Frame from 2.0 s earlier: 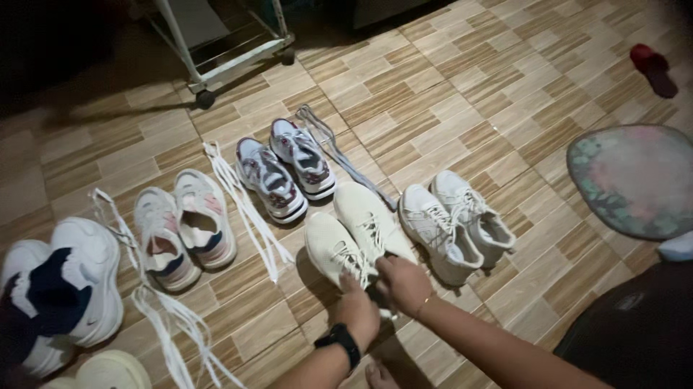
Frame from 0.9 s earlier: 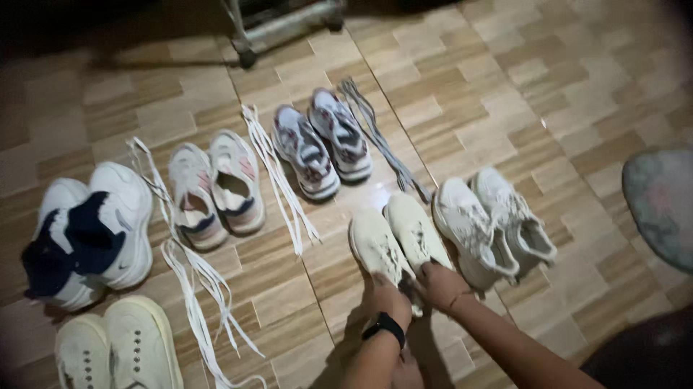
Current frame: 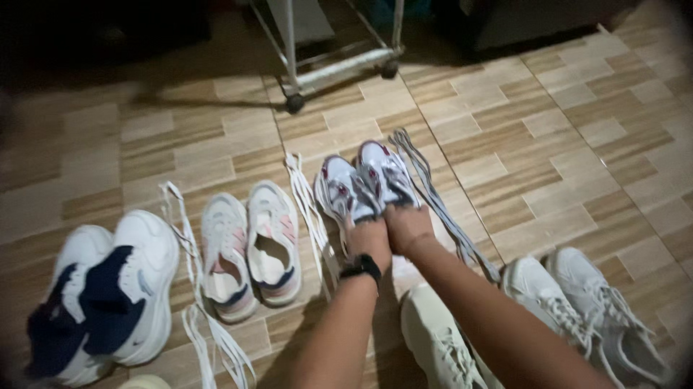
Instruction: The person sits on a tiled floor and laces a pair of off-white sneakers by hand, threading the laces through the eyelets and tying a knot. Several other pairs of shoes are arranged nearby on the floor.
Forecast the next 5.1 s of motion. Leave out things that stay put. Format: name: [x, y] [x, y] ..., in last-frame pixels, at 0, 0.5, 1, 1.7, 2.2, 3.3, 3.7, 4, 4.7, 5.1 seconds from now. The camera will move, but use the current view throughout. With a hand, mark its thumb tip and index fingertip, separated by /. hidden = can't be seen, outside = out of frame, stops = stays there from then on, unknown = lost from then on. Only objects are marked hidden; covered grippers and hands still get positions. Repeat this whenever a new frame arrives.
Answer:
white and maroon sneaker: [346, 199] [329, 297] outside outside stops
white and maroon sneaker: [387, 182] [399, 244] outside outside stops
gray shoelace: [436, 203] [436, 203] [436, 203] [436, 203] [437, 207] [353, 237] [310, 385] outside outside outside
gray shoelace: [442, 207] [442, 207] [442, 207] [442, 207] [441, 211] [355, 276] outside outside outside outside
left hand: [376, 232]/[382, 231] [371, 353]/[377, 347] outside [354, 318]/[349, 311] [447, 212]/[452, 170] outside outside outside outside unknown
right hand: [390, 236]/[393, 217] [389, 330]/[399, 317] outside [369, 330]/[375, 316] [444, 228]/[453, 220] outside outside outside outside unknown

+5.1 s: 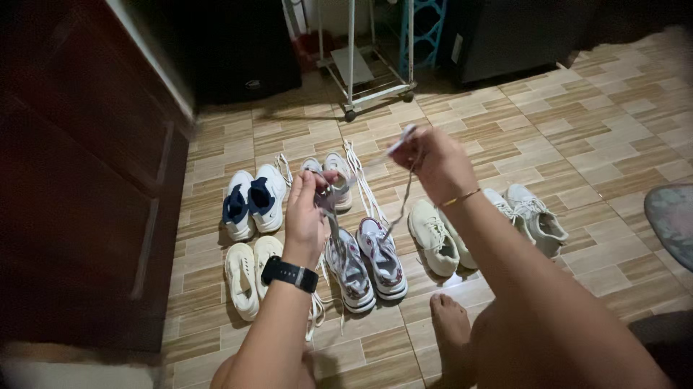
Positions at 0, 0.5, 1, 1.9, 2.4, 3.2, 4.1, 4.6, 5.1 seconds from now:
gray shoelace: [407, 162] [447, 159] [400, 181] [386, 216] [366, 199] [371, 133] [352, 136] [312, 143] [322, 120]
gray shoelace: [332, 225] [384, 224] [417, 275] [419, 299] stops
left hand: [306, 173]/[319, 182] [383, 183]/[400, 188] [426, 242]/[429, 248] [387, 259]/[396, 270] [351, 174]/[359, 183] [339, 77]/[347, 90] [341, 51]/[354, 37] [277, 29]/[279, 5] [306, 21]/outside
right hand: [422, 131]/[412, 138] [454, 106]/[442, 102] [398, 160]/[395, 158] [386, 211]/[384, 210] [369, 219]/[366, 214] [403, 200]/[389, 203] [382, 219]/[368, 205] [365, 242]/[359, 236] [332, 212]/[330, 202]

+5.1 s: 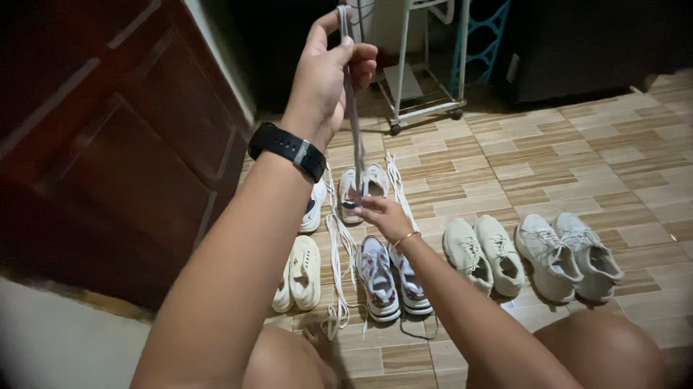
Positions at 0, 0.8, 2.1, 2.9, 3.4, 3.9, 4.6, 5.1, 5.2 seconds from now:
white and maroon sneaker: [410, 281] [410, 281] [410, 281] [421, 270] [422, 273] [423, 278] [425, 277] [416, 266] [415, 265]
gray shoelace: [355, 124] [390, 204] [411, 225] [414, 232] [420, 232] [420, 237] [416, 235] [407, 228] [399, 208]
left hand: [347, 36]/[351, 16] [387, 196]/[395, 188] [403, 231]/[395, 238] [411, 240]/[409, 242] [414, 247]/[407, 245] [415, 248]/[415, 248] [418, 246]/[418, 244] [395, 219]/[395, 217] [383, 204]/[384, 205]
right hand: [358, 211]/[358, 202] [396, 212]/[397, 218] [424, 225]/[417, 218] [420, 235]/[418, 227] [426, 231]/[425, 226] [426, 232]/[424, 232] [421, 233]/[421, 230] [417, 238]/[428, 234] [417, 238]/[427, 234]

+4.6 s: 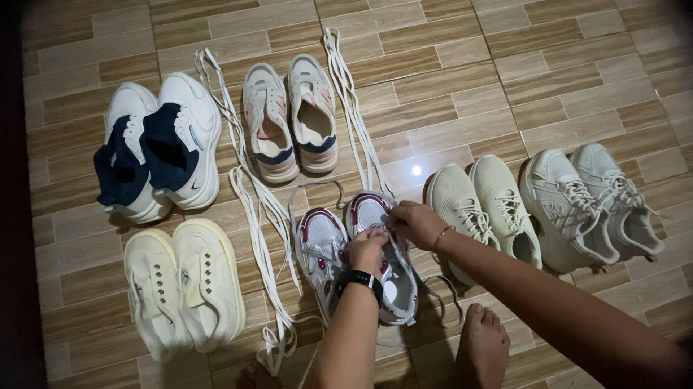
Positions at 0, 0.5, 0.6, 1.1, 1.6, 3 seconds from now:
gray shoelace: [383, 223] [375, 229] [365, 216] [357, 255] [335, 186] [363, 226]
left hand: [385, 233]/[384, 226] [357, 221]/[357, 215] [339, 213]/[340, 211] [354, 282]/[347, 273] [297, 158]/[296, 180] [359, 231]/[357, 230]
right hand: [392, 228]/[393, 222] [389, 242]/[403, 231] [388, 242]/[402, 231] [395, 246]/[401, 224] [375, 259]/[378, 244] [377, 239]/[378, 235]

